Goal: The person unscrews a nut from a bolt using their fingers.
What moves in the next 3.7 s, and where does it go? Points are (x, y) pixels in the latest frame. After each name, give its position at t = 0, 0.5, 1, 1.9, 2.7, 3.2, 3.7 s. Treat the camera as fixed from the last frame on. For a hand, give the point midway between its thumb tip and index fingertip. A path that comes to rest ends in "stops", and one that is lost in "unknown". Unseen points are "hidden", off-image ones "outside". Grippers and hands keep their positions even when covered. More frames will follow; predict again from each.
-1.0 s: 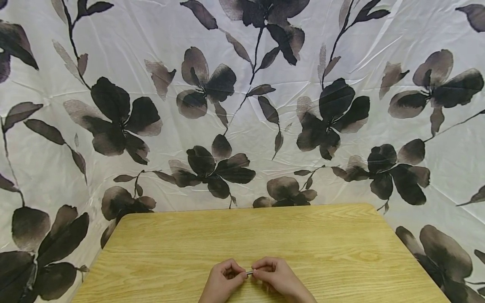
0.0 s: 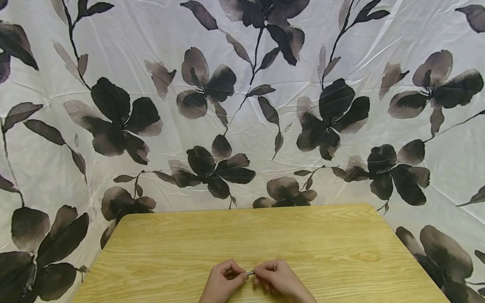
small metal nut: (255, 272) (255, 270) (254, 272) (263, 266) (263, 275) stops
right hand: (246, 268) (247, 266) (246, 267) (254, 260) (254, 274) stops

